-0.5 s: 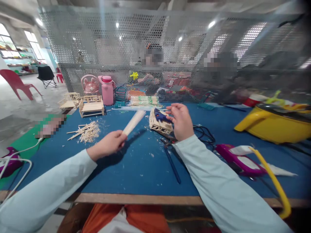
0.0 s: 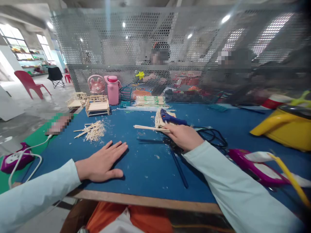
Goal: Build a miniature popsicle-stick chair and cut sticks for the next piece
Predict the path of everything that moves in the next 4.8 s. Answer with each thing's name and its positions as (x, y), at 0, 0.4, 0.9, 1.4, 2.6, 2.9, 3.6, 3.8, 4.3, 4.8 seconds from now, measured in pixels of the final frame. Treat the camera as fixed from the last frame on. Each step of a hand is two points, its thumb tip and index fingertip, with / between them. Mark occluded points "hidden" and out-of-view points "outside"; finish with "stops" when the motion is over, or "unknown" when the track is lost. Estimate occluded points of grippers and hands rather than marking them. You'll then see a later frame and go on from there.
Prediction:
thin wooden sticks (working bunch): (152, 129) (149, 122) (143, 130) (141, 132) (140, 135) (139, 136) (129, 133) stops
pair of thin wooden sticks: (152, 129) (149, 123) (143, 131) (141, 133) (140, 136) (139, 137) (129, 135) (130, 135) (130, 134) (129, 137)
left hand: (124, 171)/(128, 146) (133, 146)/(130, 131) (125, 127)/(119, 119) (109, 165)/(119, 144) (118, 133)/(116, 124) (117, 120)/(115, 115) (118, 130)/(118, 131) (119, 133)/(119, 133) (117, 132)/(117, 134) (112, 131)/(114, 133)
right hand: (164, 132)/(164, 133) (160, 129)/(160, 132) (153, 135)/(153, 138) (152, 137)/(152, 140) (150, 139)/(151, 143) (149, 139)/(151, 143) (140, 136)/(138, 135) (141, 136)/(141, 137) (142, 136)/(141, 136) (145, 140)/(145, 139)

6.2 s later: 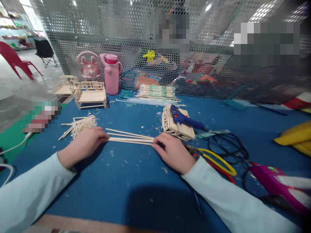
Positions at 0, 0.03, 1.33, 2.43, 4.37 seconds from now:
red and yellow handled scissors: (213, 162) (213, 162) (213, 162) (199, 142) (198, 136)
miniature wooden stick chair: (177, 126) (177, 126) (179, 126) (170, 116) (170, 116)
blue hot glue gun: (185, 119) (185, 119) (185, 118) (177, 110) (177, 110)
right hand: (154, 143)/(154, 146) (153, 143)/(154, 145) (187, 134)/(185, 127) (203, 147)/(197, 141) (251, 231)/(258, 229)

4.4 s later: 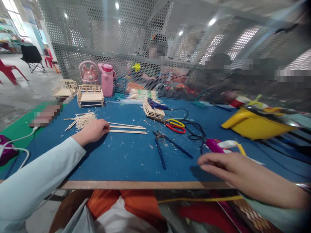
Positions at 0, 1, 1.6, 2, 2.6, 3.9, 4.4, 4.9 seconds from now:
thin wooden sticks (working bunch): (126, 126) (114, 123) (127, 124) (127, 125) (126, 124) (140, 115) stops
pair of thin wooden sticks: (127, 131) (134, 130) (127, 131) (127, 131) (126, 132) (133, 126) stops
blue-handled cutting pliers: (165, 144) (149, 107) (152, 124) (148, 126) (143, 127) (166, 114) (165, 115) (168, 115)
left hand: (108, 129)/(107, 132) (137, 116)/(137, 126) (106, 128)/(105, 129) (107, 129)/(107, 131) (106, 130)/(105, 133) (113, 120)/(115, 125) (117, 119)/(117, 126) (122, 117)/(123, 120)
right hand: (198, 164)/(204, 167) (140, 122)/(140, 113) (150, 132)/(151, 129) (148, 135)/(146, 127) (146, 134)/(143, 129) (168, 107)/(159, 109) (157, 108)/(157, 112) (160, 108)/(162, 111)

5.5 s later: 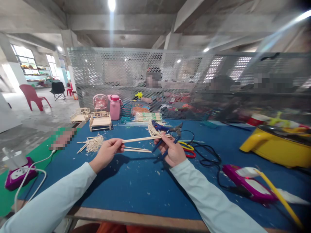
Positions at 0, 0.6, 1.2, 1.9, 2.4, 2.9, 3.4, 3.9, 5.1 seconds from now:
thin wooden sticks (working bunch): (141, 139) (144, 142) (143, 150) (124, 139) (135, 144) (142, 152) (139, 153) (142, 147) (131, 144)
blue-handled cutting pliers: (170, 138) (171, 137) (160, 138) (158, 138) (155, 138) (160, 136) (158, 139) (163, 139) (145, 149)
left hand: (124, 140)/(123, 144) (124, 146)/(120, 156) (132, 162)/(133, 167) (130, 151)/(129, 153) (140, 155)/(138, 155) (145, 164)/(143, 163) (145, 148)/(144, 159) (144, 150)/(144, 157) (137, 144)/(134, 148)
right hand: (161, 134)/(161, 135) (160, 135)/(160, 135) (148, 142)/(149, 143) (148, 142)/(149, 141) (143, 143)/(146, 141) (142, 142)/(148, 140) (140, 143)/(146, 144) (144, 142)/(150, 142) (147, 156)/(139, 154)

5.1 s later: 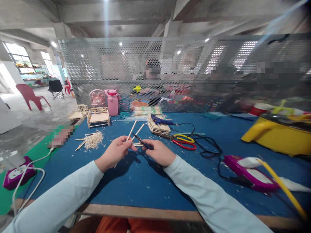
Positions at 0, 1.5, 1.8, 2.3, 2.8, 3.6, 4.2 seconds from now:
thin wooden sticks (working bunch): (129, 139) (131, 140) (129, 141) (125, 141) (125, 143) (120, 131) (120, 132)
blue-handled cutting pliers: (144, 143) (144, 143) (146, 142) (148, 133) (144, 146) (148, 142) (148, 138)
short wooden stick piece: hidden hidden hidden hidden (143, 139) (138, 157) (138, 157)
left hand: (135, 139)/(133, 143) (135, 140)/(136, 144) (134, 140)/(133, 145) (135, 141)/(132, 146) (129, 140)/(130, 139) (126, 138)/(126, 138) (128, 138)/(125, 140)
right hand: (146, 151)/(139, 149) (147, 151)/(140, 143) (149, 148)/(144, 145) (150, 145)/(144, 143) (153, 152)/(147, 140) (155, 145)/(148, 132) (147, 145)/(146, 135)

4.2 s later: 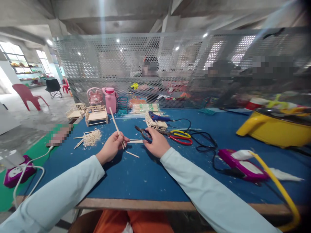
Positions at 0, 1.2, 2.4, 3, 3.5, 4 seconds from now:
thin wooden sticks (working bunch): (117, 129) (137, 143) (145, 137) (136, 143) (130, 135) (131, 137)
blue-handled cutting pliers: (145, 134) (152, 126) (162, 124) (152, 131) (145, 138) (144, 139)
left hand: (125, 135)/(123, 137) (141, 153)/(141, 154) (143, 158)/(140, 166) (139, 145)/(141, 151) (133, 140)/(132, 146) (131, 142)/(131, 150)
right hand: (145, 141)/(143, 132) (138, 136)/(143, 132) (146, 129)/(154, 124) (134, 140)/(141, 135) (151, 149)/(140, 139) (151, 151)/(140, 145)

